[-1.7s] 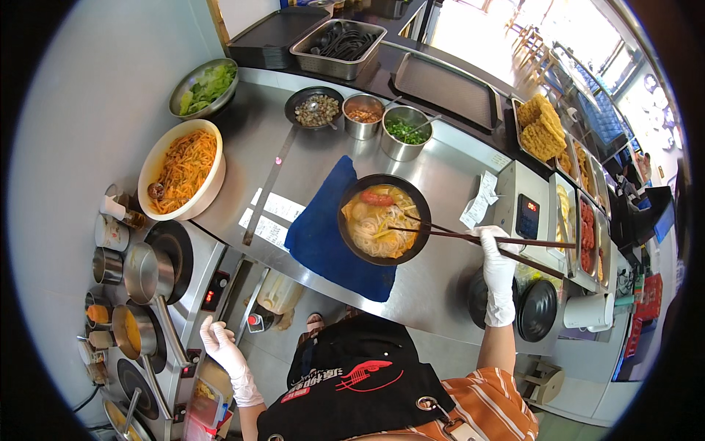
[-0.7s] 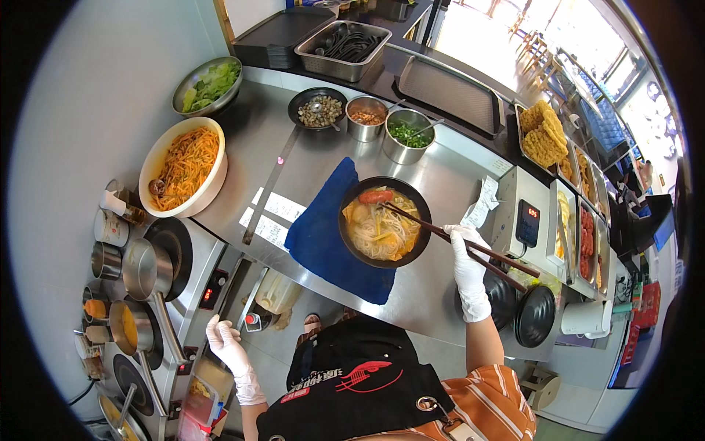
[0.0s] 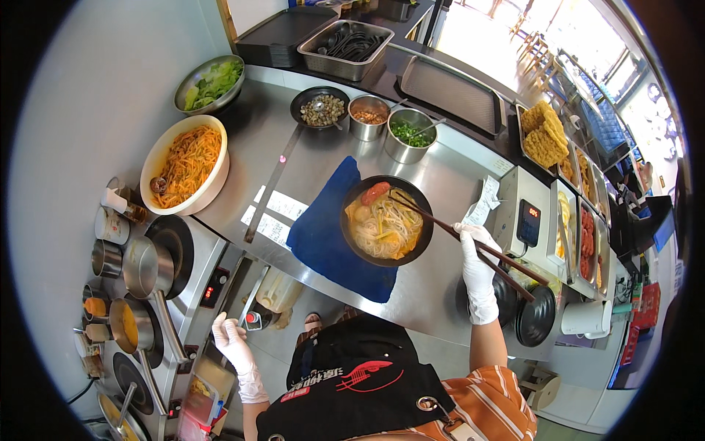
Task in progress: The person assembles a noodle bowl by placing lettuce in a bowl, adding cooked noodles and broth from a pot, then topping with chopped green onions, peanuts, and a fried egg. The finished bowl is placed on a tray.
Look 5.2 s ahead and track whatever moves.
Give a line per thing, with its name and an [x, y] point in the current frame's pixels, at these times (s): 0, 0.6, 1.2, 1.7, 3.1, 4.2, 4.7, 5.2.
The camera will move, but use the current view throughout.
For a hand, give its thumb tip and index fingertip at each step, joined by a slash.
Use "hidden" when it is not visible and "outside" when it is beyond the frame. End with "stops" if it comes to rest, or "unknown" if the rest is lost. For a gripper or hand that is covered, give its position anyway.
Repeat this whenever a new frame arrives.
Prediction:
long dark chopsticks: [465, 238] [453, 239] [431, 246] [449, 229] [440, 235] [474, 267] [428, 260] [472, 266]
left hand: [227, 320]/[224, 313] [235, 319]/[233, 313] [240, 317]/[239, 310] [238, 319]/[237, 313] [235, 315]/[235, 309] [245, 304]/[245, 297] [241, 309]/[242, 303] [180, 328]/[170, 323]
right hand: [460, 233]/[455, 231] [446, 233]/[443, 230] [421, 245]/[417, 241] [465, 222]/[455, 223] [445, 227]/[439, 226] [488, 261]/[479, 260] [414, 256]/[412, 247] [485, 260]/[476, 256]

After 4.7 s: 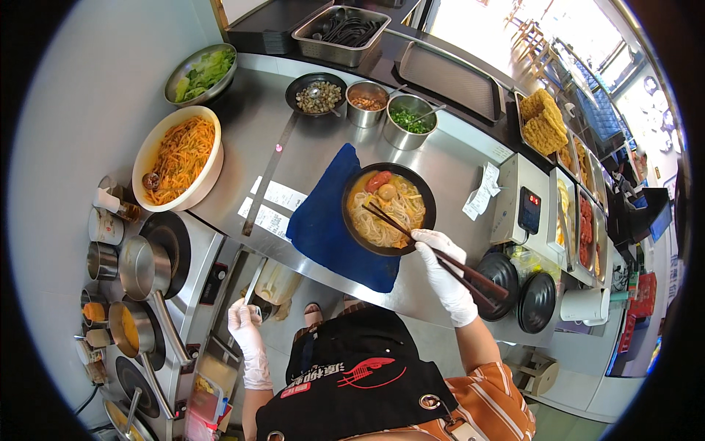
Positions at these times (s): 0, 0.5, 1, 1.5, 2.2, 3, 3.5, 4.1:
long dark chopsticks: [434, 249] [471, 259] [447, 269] [430, 282] [478, 279] [486, 267] [442, 278] [454, 279]
steel saucepan with orange broth: [131, 329] [131, 329] [136, 327] [120, 323] [150, 254] [332, 179] [339, 179] [339, 179]
left hand: [242, 305]/[243, 299] [182, 329]/[171, 325] [172, 379]/[175, 385] [177, 362]/[178, 357] [214, 365]/[208, 356] [320, 307]/[310, 296] [322, 301]/[310, 293] [319, 301]/[306, 290]
right hand: [421, 245]/[418, 237] [490, 249]/[481, 244] [487, 255]/[477, 249] [465, 264]/[459, 258] [485, 267]/[479, 261] [489, 268]/[481, 260] [445, 277]/[436, 270] [460, 276]/[447, 270]

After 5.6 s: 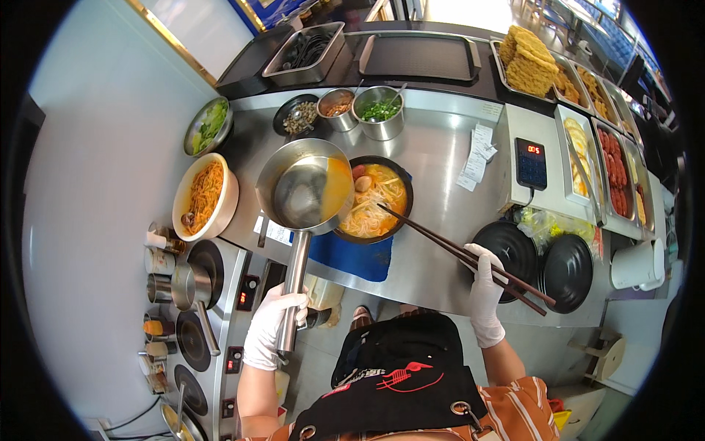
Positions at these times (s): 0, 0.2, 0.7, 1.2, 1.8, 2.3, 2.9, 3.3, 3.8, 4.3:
long dark chopsticks: [465, 255] [461, 260] [443, 223] [214, 275] [200, 285] [192, 291] stops
steel saucepan with orange broth: [306, 186] [302, 204] [275, 248] [180, 316] [193, 341] [181, 335] stops
steel container of chopped green onions: [379, 111] [379, 111] [379, 111] [379, 111] [379, 111] [379, 111] [379, 111] [379, 110] [376, 124] [369, 130]
metal spoon: [394, 97] [394, 97] [394, 97] [394, 97] [394, 97] [394, 97] [381, 114] [377, 115] [386, 136] [381, 147]
left hand: [305, 297]/[306, 290] [298, 312]/[305, 305] [280, 341]/[288, 336] [214, 372]/[217, 368] [221, 371]/[226, 376] [184, 371]/[176, 372] [340, 144]/[340, 143] [366, 133]/[362, 134] [361, 146]/[356, 147] [354, 152]/[348, 153]
right hand: [482, 256]/[471, 251] [472, 260]/[466, 253] [475, 221]/[462, 206] [212, 275]/[204, 273] [212, 293]/[202, 289] [248, 269]/[235, 259] [389, 97]/[391, 100] [381, 118]/[380, 117] [393, 141]/[392, 135] [390, 148]/[388, 148]

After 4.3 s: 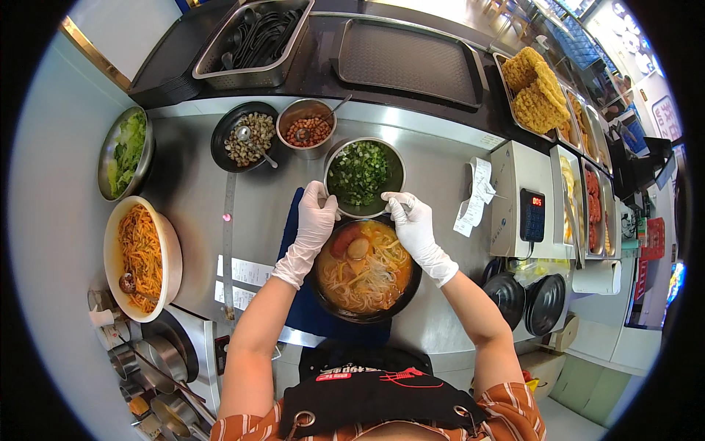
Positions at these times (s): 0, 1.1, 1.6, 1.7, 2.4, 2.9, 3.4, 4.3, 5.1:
steel container of chopped green onions: [365, 176] [358, 177] [368, 181] [369, 179] [364, 176] [366, 169] [376, 152] stops
metal spoon: [377, 195] [405, 254] [381, 203] [380, 198] [395, 230] [394, 202] [375, 139] [373, 132] [373, 132]
metal spoon: [325, 117] [325, 117] [325, 117] [325, 117] [325, 117] [325, 117] [325, 117] [327, 145] [383, 209]
left hand: [334, 195]/[327, 199] [326, 191]/[320, 194] [334, 194]/[327, 196] [336, 194]/[329, 196] [331, 189]/[325, 191] [339, 184]/[333, 187] [315, 154]/[315, 161] [307, 169]/[303, 172] [287, 190]/[288, 188]
right hand: [389, 198]/[385, 195] [430, 277]/[425, 268] [392, 204]/[388, 198] [397, 197]/[387, 195] [440, 238]/[428, 236] [425, 232]/[419, 221] [367, 107]/[368, 108] [349, 135]/[343, 144] [431, 200]/[420, 205]

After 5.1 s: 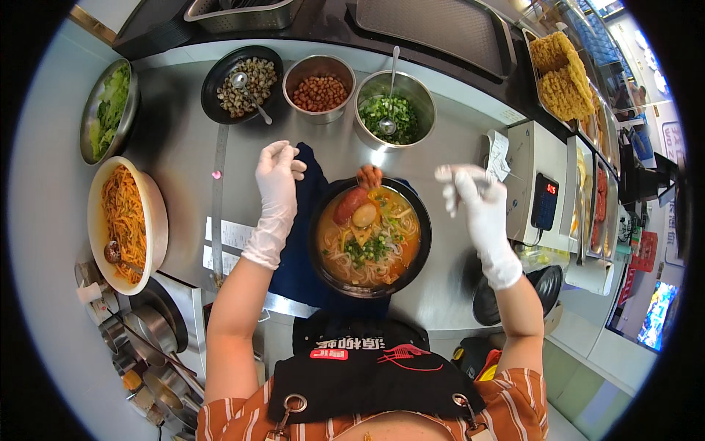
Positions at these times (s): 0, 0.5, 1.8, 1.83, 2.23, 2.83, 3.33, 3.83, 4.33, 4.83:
metal spoon: [402, 179] [374, 126] [337, 84] stops
metal spoon: [250, 95] [250, 95] [255, 98] [256, 99] [271, 96] [307, 113] [370, 249] [259, 93] [245, 95] [245, 95]
left hand: [286, 146]/[287, 143] [246, 179]/[249, 174] [238, 113]/[237, 106] [238, 113]/[237, 105] [236, 116]/[238, 112] [217, 145]/[213, 142] [225, 221]/[227, 210] [224, 262]/[227, 251] [232, 231]/[233, 219] [271, 221]/[272, 207]
right hand: [454, 173]/[440, 177] [417, 159]/[406, 149] [273, 92]/[270, 91] [273, 93]/[270, 92] [295, 76]/[286, 85] [364, 99]/[349, 104] [400, 275]/[391, 262] [266, 104]/[264, 103] [553, 196]/[553, 192] [561, 235]/[576, 231]

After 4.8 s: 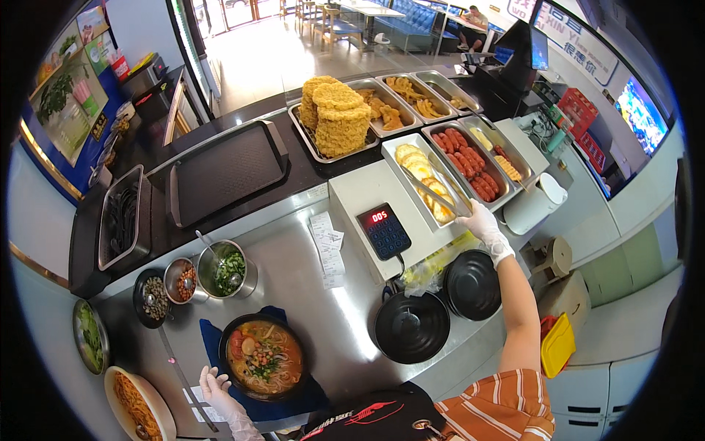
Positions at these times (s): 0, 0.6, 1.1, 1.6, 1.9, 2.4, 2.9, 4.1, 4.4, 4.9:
black noodle bowl: [262, 356] [270, 355] [272, 355] [243, 300] [221, 214] [224, 168] [218, 160] stops
metal tongs: [437, 192] [437, 192] [437, 192] [437, 192] [437, 192] [437, 192] [437, 192] [335, 114] [341, 105] [373, 88]
golden crispy fried egg: [336, 96] [336, 96] [336, 96] [336, 96] [336, 96] [336, 96] [336, 96] [342, 98] [340, 95] [352, 85]
red sausage: [236, 344] [240, 342] [241, 341] [209, 277] [195, 193] [207, 151] stops
left hand: [207, 375]/[206, 366] [233, 389]/[241, 381] [225, 379]/[245, 370] [183, 316]/[204, 308] [161, 222]/[185, 221] [178, 167]/[197, 175] [146, 200]/[151, 194] [156, 322]/[165, 313] stops
right hand: [457, 221]/[472, 200] [352, 308]/[345, 299] [300, 324]/[299, 321] [290, 250]/[279, 264] [264, 163]/[253, 186] [255, 130]/[250, 147] [323, 169]/[328, 161] [360, 121]/[361, 121] [368, 114]/[371, 112] [393, 107]/[399, 101]

